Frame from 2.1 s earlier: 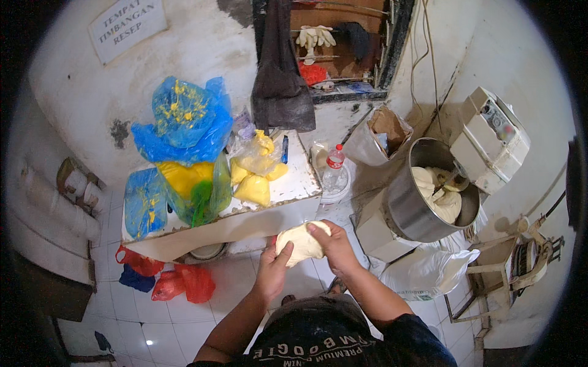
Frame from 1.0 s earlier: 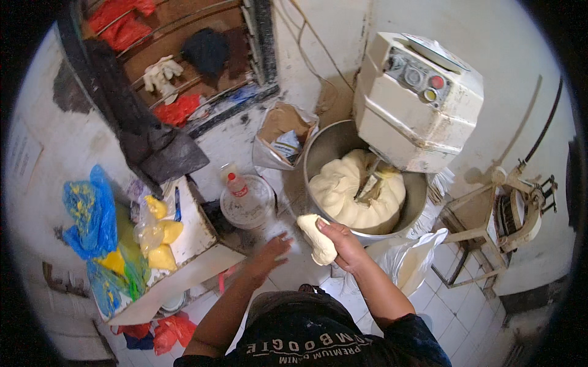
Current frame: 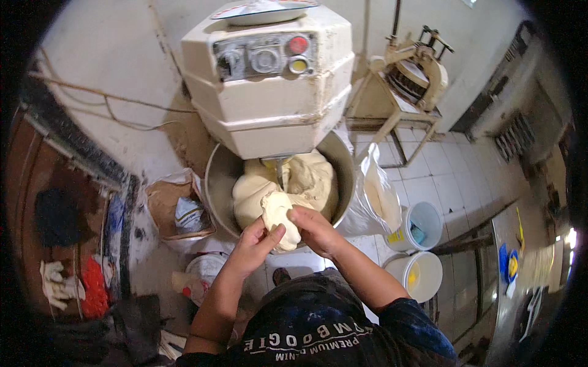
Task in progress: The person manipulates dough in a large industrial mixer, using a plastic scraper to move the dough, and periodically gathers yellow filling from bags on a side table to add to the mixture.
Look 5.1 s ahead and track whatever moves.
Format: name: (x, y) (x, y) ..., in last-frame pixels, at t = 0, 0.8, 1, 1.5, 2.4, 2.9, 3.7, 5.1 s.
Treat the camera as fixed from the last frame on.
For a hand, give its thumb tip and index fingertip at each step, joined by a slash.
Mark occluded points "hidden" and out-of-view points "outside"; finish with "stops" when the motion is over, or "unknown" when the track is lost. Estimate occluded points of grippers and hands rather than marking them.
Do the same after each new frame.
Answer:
small piece of dough: (279, 220) (329, 220) (331, 210) (309, 202) (327, 206) (318, 199) (318, 209) (308, 200)
left hand: (276, 225)/(283, 216) (312, 216)/(324, 210) (307, 206)/(321, 204) (289, 192)/(305, 185) (307, 196)/(317, 196) (291, 193)/(304, 190) (302, 202)/(313, 197) (298, 201)/(310, 202)
right hand: (296, 207)/(280, 212) (354, 184)/(314, 198) (364, 172)/(330, 189) (334, 190)/(314, 197) (342, 164)/(323, 185) (334, 174)/(329, 176) (325, 194)/(321, 199) (319, 202)/(319, 193)

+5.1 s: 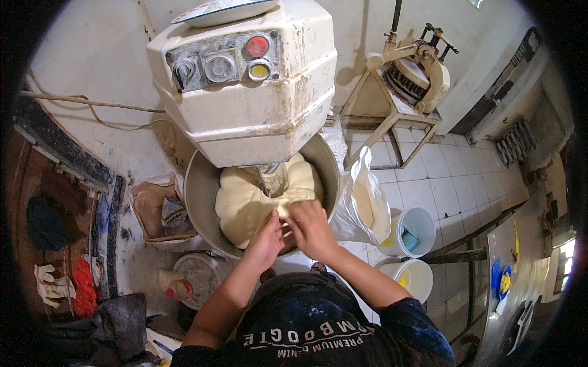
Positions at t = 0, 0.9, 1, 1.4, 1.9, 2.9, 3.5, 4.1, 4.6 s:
small piece of dough: (283, 213) (285, 220) (285, 221) (286, 225) (276, 215) hidden hidden hidden hidden
large batch of dough: (266, 197) (266, 197) (266, 197) (266, 197) (266, 197) (251, 210) (264, 212) stops
left hand: (273, 214)/(287, 214) (279, 221)/(289, 223) (274, 220)/(287, 221) (281, 223)/(287, 216) (273, 218)/(272, 213) (196, 242)/(202, 241) (196, 281)/(197, 279) (199, 289)/(205, 288) (197, 295)/(202, 292)
right hand: (294, 217)/(295, 207) (311, 194)/(304, 205) (317, 189)/(311, 192) (289, 212)/(293, 190) (298, 201)/(286, 201) (289, 202)/(292, 189) (270, 227)/(278, 214) (273, 221)/(276, 207) (273, 233)/(271, 231)

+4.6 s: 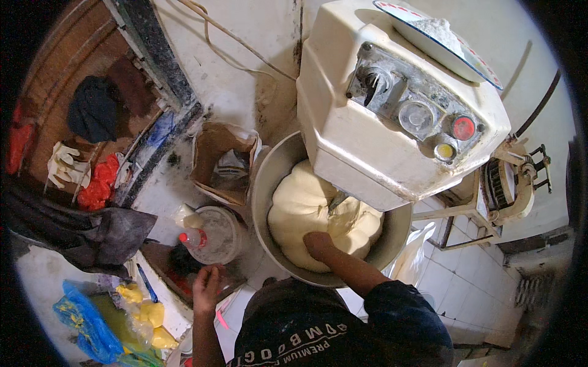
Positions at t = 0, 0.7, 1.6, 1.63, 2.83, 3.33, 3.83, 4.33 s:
left hand: (215, 270)/(220, 267) (223, 266)/(222, 259) (248, 251)/(248, 247) (249, 251)/(249, 246) (320, 245)/(329, 234) (295, 236)/(310, 220) (310, 200)/(322, 216) (284, 180)/(314, 197)
right hand: (312, 246)/(311, 243) (327, 241)/(328, 240) (317, 240)/(323, 232) (312, 237)/(318, 229) (331, 256)/(338, 251) (345, 248)/(347, 250) (355, 241)/(361, 220) (327, 247)/(332, 228)

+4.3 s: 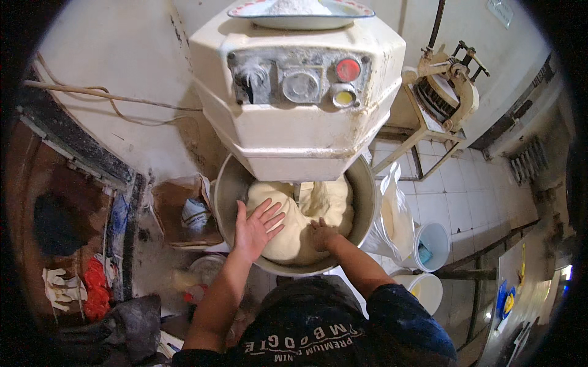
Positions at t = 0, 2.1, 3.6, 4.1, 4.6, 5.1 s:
large batch of dough: (298, 220) (294, 269) stops
blue plate with yellow filling: (506, 303) (506, 303) (511, 294) (510, 281) stops
white plastic dough scraper: (503, 326) (503, 326) (503, 326) (504, 323) (502, 308) (505, 309)
left hand: (238, 201)/(273, 201) (323, 148)/(310, 129) (383, 235)/(388, 233) (439, 247)/(437, 238) (455, 266)/(455, 255) (435, 289)/(439, 277)
right hand: (312, 236)/(307, 217) (436, 320)/(446, 309) (507, 302)/(505, 302) (504, 308)/(506, 309) (509, 304)/(510, 302) (508, 311)/(513, 305)

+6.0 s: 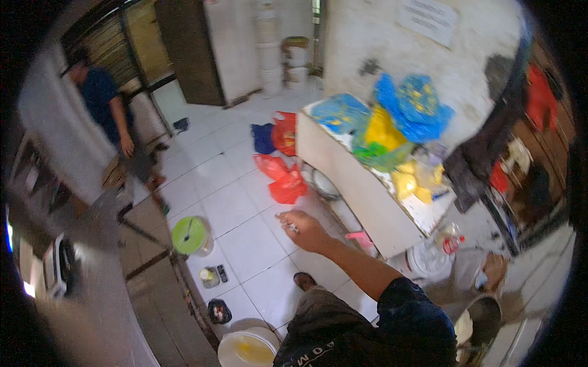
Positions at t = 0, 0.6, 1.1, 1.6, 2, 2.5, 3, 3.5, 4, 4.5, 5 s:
green plastic spoon: (375, 151) (375, 151) (375, 151) (370, 150) (374, 144) (377, 131) (379, 126) (385, 135) (376, 147) stops
crumpled blue plastic bag: (409, 119) (409, 119) (409, 119) (409, 119) (409, 119) (409, 119) (409, 119) (409, 119) (393, 120) (414, 134) (408, 125)
left hand: outside (276, 258)/(272, 251) (265, 217)/(263, 211) (257, 154)/(258, 150) (274, 159)/(276, 156) (278, 156)/(279, 153) (274, 158)/(275, 155) (287, 155)/(288, 152) (382, 114)/(390, 108) (416, 108)/(416, 105) (409, 128)/(413, 121)
right hand: (286, 227)/(282, 219) (367, 174)/(367, 171) (359, 161)/(358, 158) (365, 154)/(371, 155) (374, 149)/(369, 152) (378, 136)/(372, 138) (383, 129)/(376, 129) (387, 137)/(380, 142) (376, 149)/(370, 156) (378, 158)/(373, 164) (376, 156)/(371, 163)

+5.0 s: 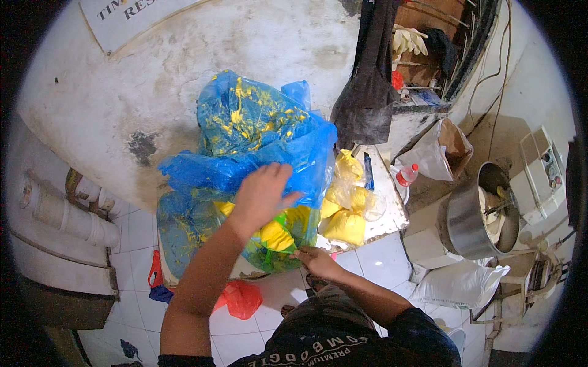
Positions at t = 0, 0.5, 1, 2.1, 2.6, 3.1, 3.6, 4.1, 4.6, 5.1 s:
green plastic spoon: (281, 241) (286, 239) (276, 214) (284, 201) (264, 235) outside hidden hidden hidden hidden
crumpled blue plastic bag: (266, 163) (258, 117) (257, 129) (227, 166) (227, 166) (227, 166) hidden hidden hidden hidden
left hand: (297, 192)/(287, 173) (266, 125)/(260, 117) (273, 161)/(267, 145) (193, 323)/(191, 314) (238, 331)/(241, 323) outside outside (460, 362)/(456, 361) outside outside
right hand: (296, 252)/(295, 256) (302, 254)/(300, 256) (288, 226)/(292, 229) (292, 212)/(292, 214) (287, 242)/(286, 243) outside outside unknown

